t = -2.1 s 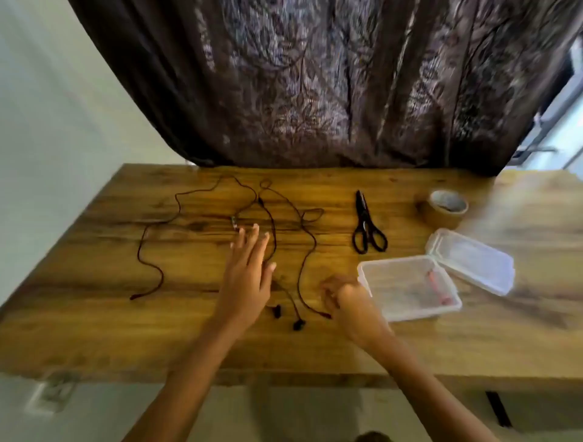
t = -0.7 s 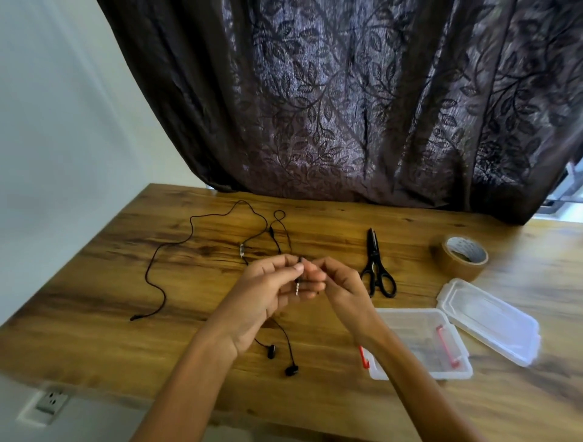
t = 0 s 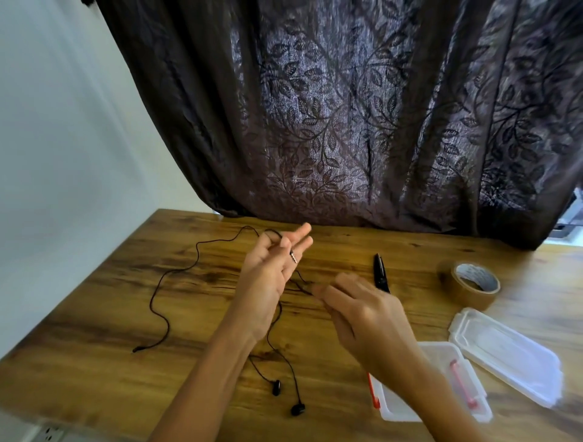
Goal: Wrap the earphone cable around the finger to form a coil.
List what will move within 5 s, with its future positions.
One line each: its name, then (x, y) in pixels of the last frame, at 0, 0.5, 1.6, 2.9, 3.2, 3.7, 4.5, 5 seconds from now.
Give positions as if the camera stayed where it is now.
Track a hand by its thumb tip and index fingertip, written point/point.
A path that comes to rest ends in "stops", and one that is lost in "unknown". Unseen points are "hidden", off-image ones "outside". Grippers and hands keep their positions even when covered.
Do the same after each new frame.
black wired earphones: (293, 285) (306, 270) (308, 281) (293, 258) (312, 254) (318, 165) (371, 147) (402, 118)
left hand: (289, 241)/(302, 243) (305, 253)/(328, 267) (306, 247)/(327, 246) (286, 222)/(311, 220) (316, 228)/(347, 234) (322, 132)/(361, 129) (382, 130)/(405, 127) (418, 82)/(457, 94)
right hand: (326, 296)/(312, 293) (316, 226)/(314, 226) (315, 268)/(309, 263) (322, 273)/(326, 265) (316, 211)/(316, 206) (348, 170)/(340, 173) (389, 131)/(390, 128) (441, 53)/(435, 62)

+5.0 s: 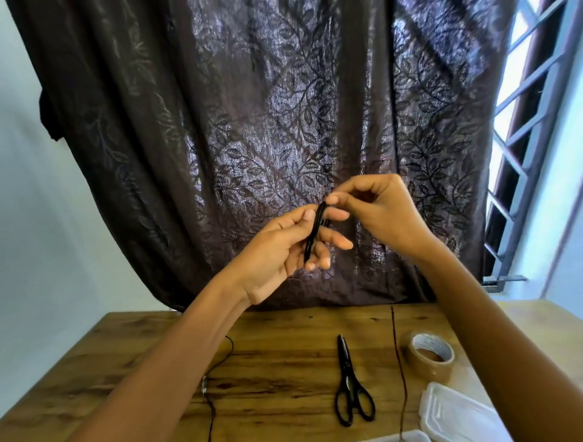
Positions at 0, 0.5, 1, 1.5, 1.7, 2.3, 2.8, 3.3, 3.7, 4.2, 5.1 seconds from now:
black wired earphones: (316, 230) (298, 196) (286, 199) (314, 195) (297, 175) (279, 179) (308, 192) (299, 187) (289, 196) (305, 223) (280, 286)
left hand: (315, 211)/(345, 217) (288, 173)/(316, 163) (278, 176)/(301, 165) (301, 150)/(347, 187) (276, 132)/(328, 162) (240, 134)/(298, 150) (283, 146)/(345, 196) (257, 132)/(328, 165) (248, 148)/(301, 169) (293, 179)/(342, 225) (274, 264)/(273, 280)
right hand: (326, 193)/(325, 197) (325, 244)/(312, 254) (312, 242)/(313, 237) (321, 148)/(321, 145) (334, 154)/(331, 159) (326, 257)/(308, 239) (315, 158)/(320, 153) (326, 212)/(316, 206) (295, 259)/(285, 228) (310, 208)/(298, 193) (290, 284)/(293, 273)

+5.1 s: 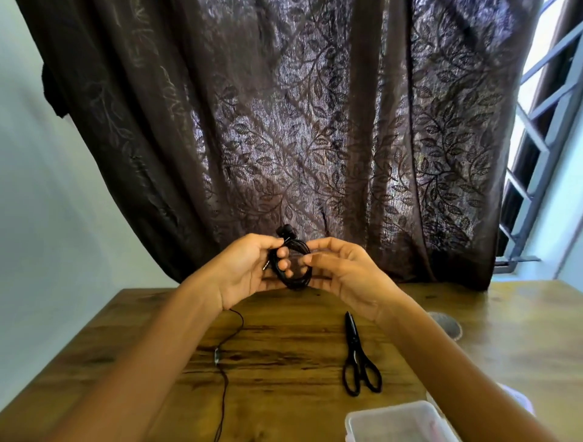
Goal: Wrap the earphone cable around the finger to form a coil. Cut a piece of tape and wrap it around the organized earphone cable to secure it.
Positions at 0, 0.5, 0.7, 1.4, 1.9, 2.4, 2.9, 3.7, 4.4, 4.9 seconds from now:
black wired earphones: (291, 261) (284, 372) (286, 401) (304, 411) stops
roll of brown packing tape: (445, 327) (445, 327) (445, 327) (445, 327) (445, 327) (445, 327) (437, 332) (413, 298) (373, 323) (368, 331)
left hand: (285, 240)/(284, 255) (273, 353)/(280, 368) (273, 383)/(278, 401) (290, 395)/(285, 399) (277, 391)/(278, 395) (302, 359)/(306, 364) (366, 320)/(369, 326) (403, 314)/(393, 300) (372, 336)/(379, 311) (370, 342)/(375, 315)
right hand: (301, 260)/(304, 249) (293, 372)/(299, 370) (294, 396)/(298, 397) (314, 404)/(309, 407) (312, 407)/(309, 410) (329, 377)/(328, 378) (441, 349)/(443, 341) (420, 311)/(416, 299) (382, 330)/(383, 310) (384, 322)/(382, 323)

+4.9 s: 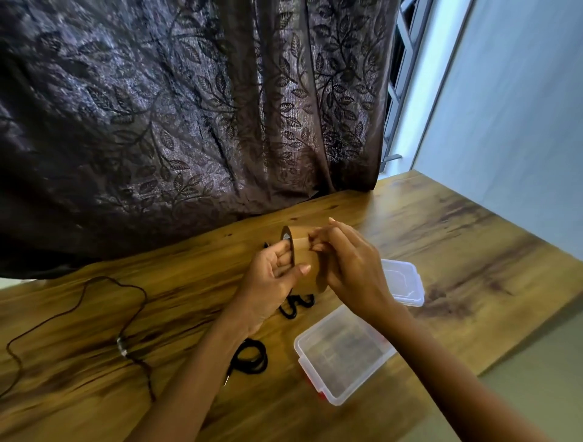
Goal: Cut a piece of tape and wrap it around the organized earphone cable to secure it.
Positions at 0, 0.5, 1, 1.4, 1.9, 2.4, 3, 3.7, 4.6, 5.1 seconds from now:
roll of brown packing tape: (303, 258) (304, 273) (297, 300) (282, 290) (263, 290) (265, 284) (269, 270) stops
black scissors: (293, 301) (293, 301) (293, 301) (293, 301) (288, 284) (299, 276) (348, 241) (345, 253) (334, 253) (328, 250)
left hand: (309, 269)/(309, 239) (310, 283)/(292, 245) (298, 253)/(305, 253) (280, 237)/(285, 241) (258, 241)/(262, 246) (258, 234)/(262, 239) (263, 222)/(266, 228) (272, 217)/(277, 221) (275, 218)/(277, 225) (270, 216)/(274, 223)
right hand: (322, 244)/(319, 246) (317, 232)/(317, 239) (298, 252)/(298, 253) (292, 235)/(281, 236) (291, 291)/(294, 286) (296, 272)/(298, 273) (358, 282)/(358, 251) (361, 297)/(365, 255) (349, 294)/(351, 253) (343, 287)/(347, 252)

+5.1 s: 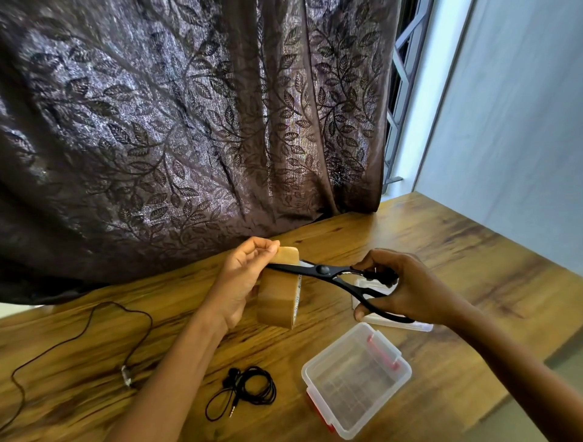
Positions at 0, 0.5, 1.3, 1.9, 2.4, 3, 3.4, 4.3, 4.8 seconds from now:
roll of brown packing tape: (279, 298) (278, 295) (268, 289) (275, 301) (279, 302) (282, 294) (291, 288) (302, 291) (302, 291)
black scissors: (335, 275) (330, 273) (350, 254) (335, 271) (326, 275) stops
small piece of brown tape: hidden hidden (257, 245) (260, 254) (263, 255) (264, 251) (263, 270) (254, 286) (249, 310)
left hand: (278, 242)/(281, 249) (272, 241)/(275, 249) (245, 237)/(253, 243) (250, 247)/(261, 248) (254, 250)/(264, 252) (256, 246)/(269, 250) (253, 263)/(261, 264) (242, 278)/(249, 276) (232, 314)/(241, 314)
right hand: (351, 312)/(353, 277) (352, 298)/(350, 275) (353, 289)/(367, 268) (339, 280)/(345, 284) (332, 286)/(338, 286) (289, 298)/(290, 279) (298, 297)/(293, 285) (257, 289)/(255, 298) (256, 307)/(256, 312)

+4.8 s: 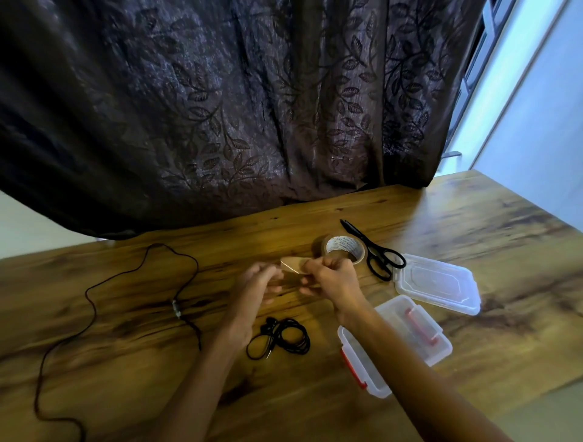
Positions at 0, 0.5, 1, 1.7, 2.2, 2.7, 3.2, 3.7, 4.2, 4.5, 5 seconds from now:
black wired earphones: (283, 336) (285, 336) (289, 335) (288, 337) (291, 338) (294, 335) (289, 326) (291, 301) (301, 286) (299, 280) (308, 277)
small piece of brown tape: (294, 265) (301, 283) (308, 300) (318, 304) (321, 309) (319, 326) (322, 329) (355, 274) (363, 250) (345, 242) (353, 232)
left hand: (279, 267)/(287, 268) (280, 338)/(268, 340) (277, 322)/(275, 323) (274, 324)/(252, 320) (280, 330)/(272, 323) (290, 313)/(289, 322) (279, 322)/(283, 311) (281, 293)/(295, 278) (302, 284)/(290, 249) (298, 280)/(292, 247) (302, 269)/(305, 230)
right hand: (301, 264)/(302, 268) (301, 293)/(306, 302) (308, 310)/(291, 333) (316, 313)/(296, 335) (315, 318)/(290, 336) (317, 327)/(292, 323) (318, 324)/(290, 319) (345, 282)/(294, 301) (355, 260)/(300, 280) (341, 256)/(306, 279) (346, 245)/(309, 271)

